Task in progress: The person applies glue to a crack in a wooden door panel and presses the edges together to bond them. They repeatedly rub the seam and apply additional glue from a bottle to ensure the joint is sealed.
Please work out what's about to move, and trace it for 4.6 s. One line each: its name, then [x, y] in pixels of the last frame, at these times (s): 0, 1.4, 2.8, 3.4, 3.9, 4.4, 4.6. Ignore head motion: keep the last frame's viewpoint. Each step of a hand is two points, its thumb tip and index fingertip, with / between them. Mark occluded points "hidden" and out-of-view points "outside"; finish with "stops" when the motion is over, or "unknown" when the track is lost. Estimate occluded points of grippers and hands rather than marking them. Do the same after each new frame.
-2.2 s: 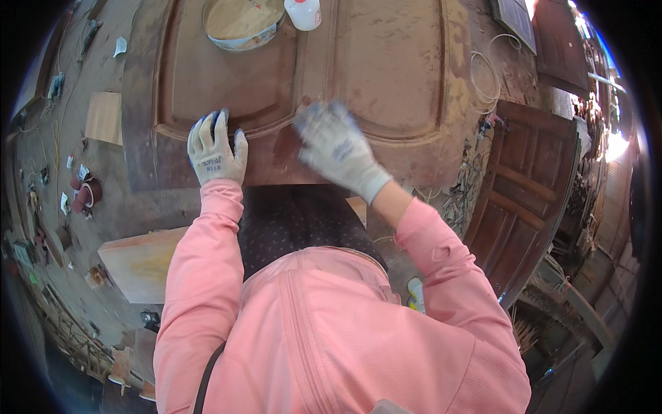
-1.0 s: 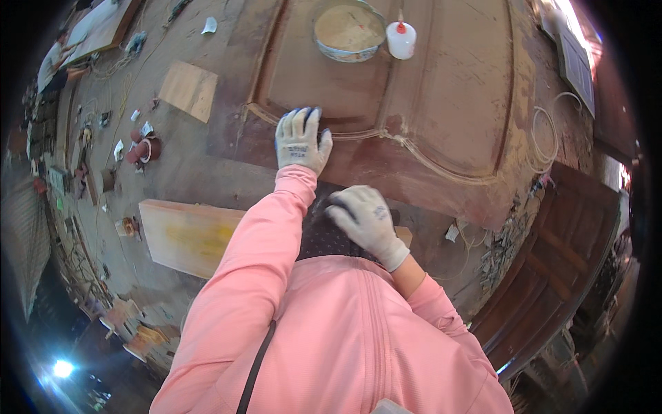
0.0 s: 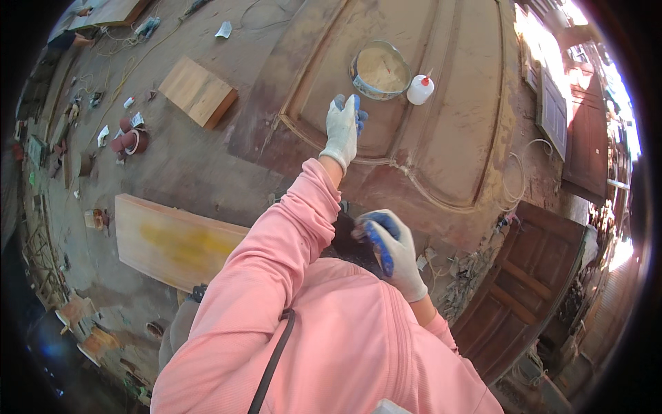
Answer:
round metal tin of sawdust: [380, 70] [376, 73] [446, 177] [468, 172] stops
white glue bottle with red nozzle: [420, 90] [423, 92] [477, 127] [474, 134] stops
left hand: [352, 97]/[345, 96] [366, 89]/[348, 83] [431, 190]/[411, 179] [446, 186]/[434, 166] [448, 232]/[451, 208] [454, 226]/[459, 206] [452, 226]/[456, 202]
right hand: [367, 226]/[359, 224] [405, 107]/[420, 80] [461, 126]/[472, 110] [469, 209]/[474, 189] [462, 224]/[465, 203] [471, 214]/[474, 196] [466, 211]/[473, 189]

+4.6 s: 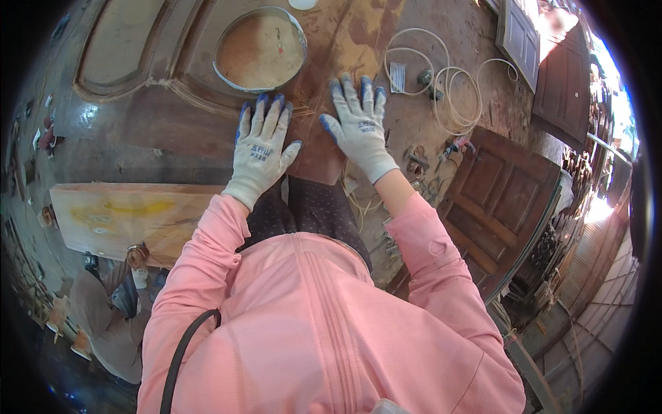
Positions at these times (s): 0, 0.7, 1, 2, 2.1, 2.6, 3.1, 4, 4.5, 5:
left hand: [297, 143]/[292, 106] [270, 161]/[268, 127] [281, 151]/[284, 115] [283, 151]/[287, 115] [283, 149]/[287, 114] [282, 151]/[297, 121] [297, 166]/[308, 133] [329, 187]/[316, 152] [332, 194]/[320, 159] [284, 178]/[276, 144]
right hand: [324, 118]/[334, 85] [317, 146]/[320, 110] [309, 150]/[315, 113] [298, 172]/[296, 133] [302, 168]/[300, 130] unknown

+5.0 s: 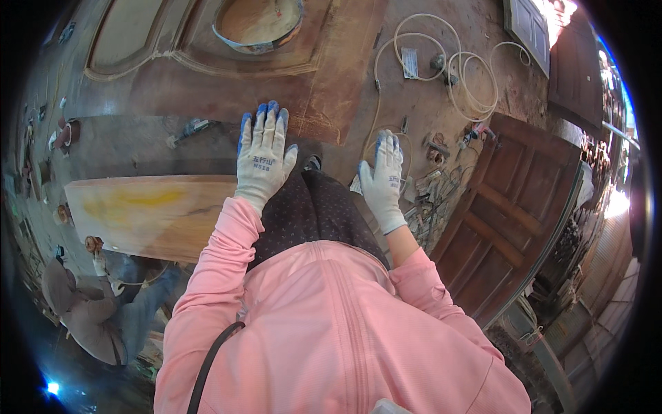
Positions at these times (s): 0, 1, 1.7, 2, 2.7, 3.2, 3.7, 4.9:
left hand: [292, 148]/[282, 110] [276, 139]/[275, 98] [225, 100]/[218, 66] [212, 88]/[203, 57] unknown
right hand: [361, 162]/[381, 132] [295, 117]/[308, 82] [304, 117]/[322, 81] [317, 89]/[328, 57] [317, 97]/[315, 71] [323, 100]/[319, 74] [325, 69]/[308, 64] [330, 60]/[312, 60]

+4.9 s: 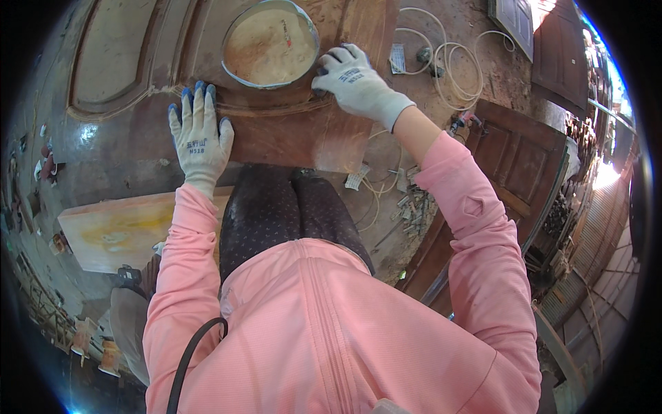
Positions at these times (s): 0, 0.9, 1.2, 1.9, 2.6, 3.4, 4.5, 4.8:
right hand: [336, 85]/[317, 83] [352, 116]/[331, 90] [356, 107]/[333, 91] [351, 99]/[331, 89] [297, 160]/[295, 123] [339, 119]/[321, 103] [329, 113]/[339, 75] [297, 207]/[290, 187]

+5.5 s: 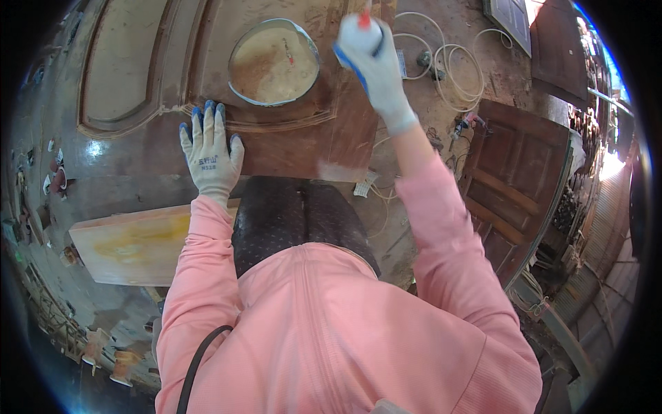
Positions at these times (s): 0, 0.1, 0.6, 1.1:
white glue bottle with red nozzle: [360, 35] [376, 76] [368, 156] [365, 149]
right hand: [337, 47]/[356, 25] [356, 88]/[376, 63] [358, 170]/[377, 144] [356, 163]/[373, 139]

